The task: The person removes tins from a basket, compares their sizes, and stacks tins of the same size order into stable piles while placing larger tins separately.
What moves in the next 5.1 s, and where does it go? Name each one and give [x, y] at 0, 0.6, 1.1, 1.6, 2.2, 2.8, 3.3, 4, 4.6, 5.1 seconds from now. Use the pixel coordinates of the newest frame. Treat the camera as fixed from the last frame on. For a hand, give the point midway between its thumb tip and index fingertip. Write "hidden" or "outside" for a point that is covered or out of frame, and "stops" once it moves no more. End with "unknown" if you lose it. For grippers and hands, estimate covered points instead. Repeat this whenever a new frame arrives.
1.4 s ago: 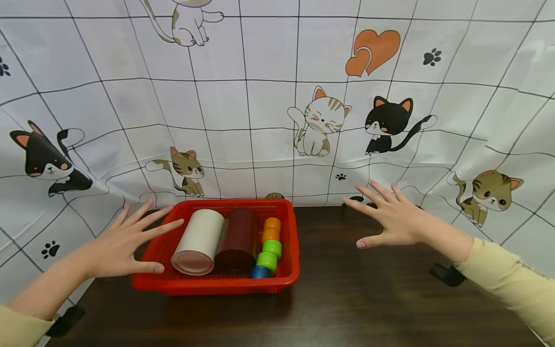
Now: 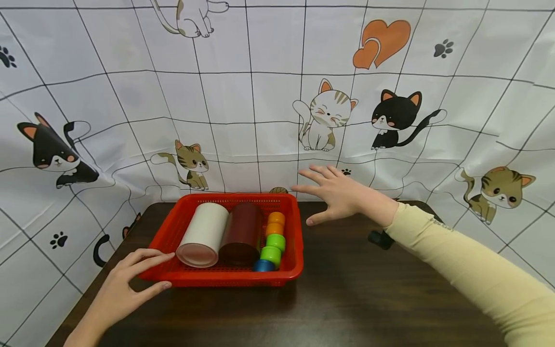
small green tin: [271, 256] [271, 256] [271, 256] [271, 256] [271, 256] [271, 256] [271, 256] [267, 256] [263, 244] [263, 234]
right hand: [296, 204] [275, 205] [267, 204] [260, 203] [265, 228] [262, 243] [262, 254] [264, 254] [262, 242] [262, 233]

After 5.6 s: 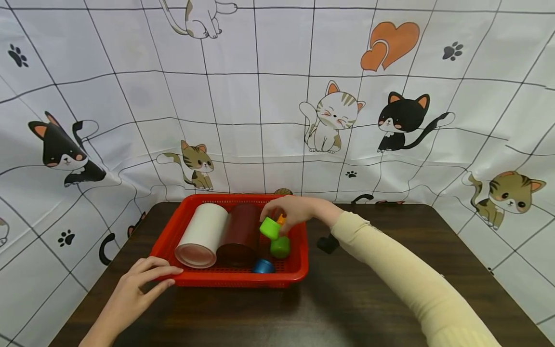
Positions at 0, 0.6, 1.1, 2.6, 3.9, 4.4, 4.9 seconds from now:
small green tin: [271, 228] [285, 218] [309, 206] [334, 214] [331, 236] [331, 239] [331, 240]
left hand: [176, 277] [176, 277] [176, 277] [163, 278] stops
right hand: [267, 228] [277, 217] [300, 207] [325, 214] [325, 235] [325, 239] [324, 239]

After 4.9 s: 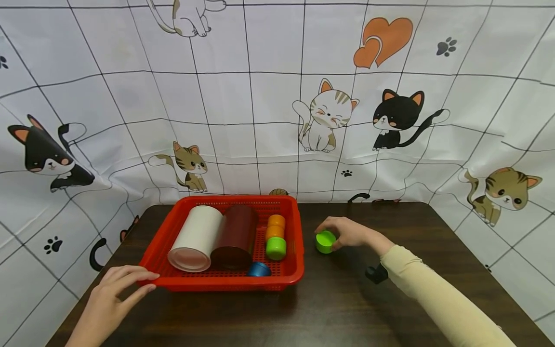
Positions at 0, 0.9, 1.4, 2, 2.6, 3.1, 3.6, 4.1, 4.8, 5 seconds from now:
small blue tin: [258, 270] [258, 270] [258, 270] [258, 270] [258, 270] [258, 270] [258, 270] [260, 270] [267, 257] [268, 252]
right hand: [320, 240] [319, 235] [306, 213] [266, 217] [264, 226] [261, 253] [254, 268] [256, 276] [263, 263] [264, 257]

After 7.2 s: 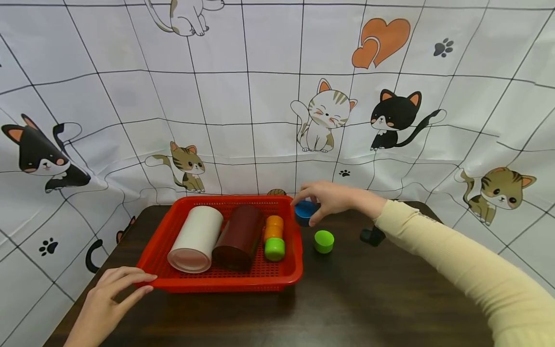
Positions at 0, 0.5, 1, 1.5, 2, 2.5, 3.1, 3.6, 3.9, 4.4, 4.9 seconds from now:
small blue tin: [305, 212] [318, 216] [323, 222] [324, 229] [324, 231] [325, 232] [326, 232] [325, 232] [324, 237] stops
right hand: [297, 216] [309, 219] [314, 225] [318, 231] [319, 234] [320, 234] [321, 235] [320, 234] [320, 235] [305, 217] [277, 218]

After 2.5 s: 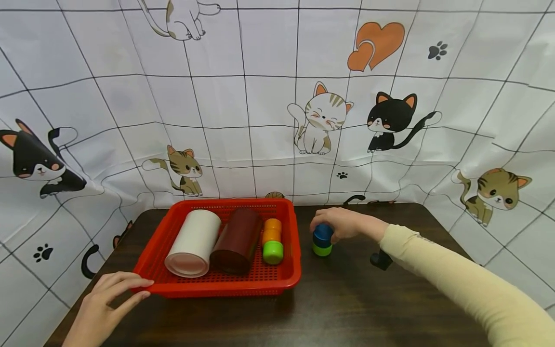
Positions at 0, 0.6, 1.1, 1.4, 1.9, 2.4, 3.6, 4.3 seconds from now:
right hand: [318, 236] [319, 237] [318, 237] [318, 237] [303, 219] [275, 221] [264, 242] [263, 247]

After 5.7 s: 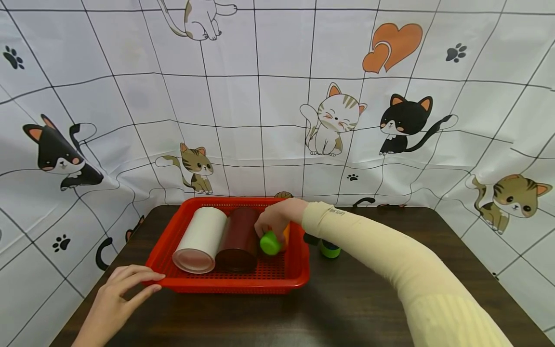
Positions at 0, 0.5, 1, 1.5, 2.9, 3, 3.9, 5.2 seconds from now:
small green tin: [271, 243] [271, 238] [273, 232] [277, 223] [329, 217] [331, 218] [334, 227] [333, 229]
right hand: [270, 241] [269, 236] [271, 231] [273, 221] [321, 216] [323, 218] [329, 226] [328, 227]

